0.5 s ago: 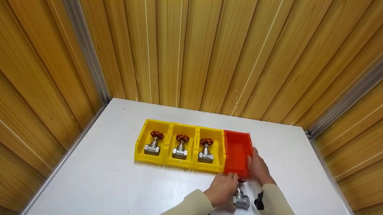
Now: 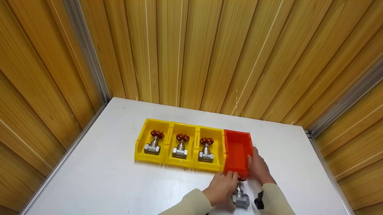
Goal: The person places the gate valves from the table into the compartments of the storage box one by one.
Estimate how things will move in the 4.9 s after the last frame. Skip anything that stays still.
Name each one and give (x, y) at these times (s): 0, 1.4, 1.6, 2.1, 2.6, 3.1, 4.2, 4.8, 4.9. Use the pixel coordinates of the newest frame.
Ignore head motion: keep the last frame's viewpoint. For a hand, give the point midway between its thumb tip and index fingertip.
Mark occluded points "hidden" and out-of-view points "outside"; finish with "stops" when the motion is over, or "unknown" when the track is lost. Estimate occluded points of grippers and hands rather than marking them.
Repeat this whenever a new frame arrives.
silver gate valve with red handwheel: (240, 194) (240, 181) (240, 179) (239, 173) (241, 169) (239, 164) (239, 158) stops
left hand: (239, 196) (241, 183) (241, 180) (240, 175) (241, 169) (240, 165) (241, 159) stops

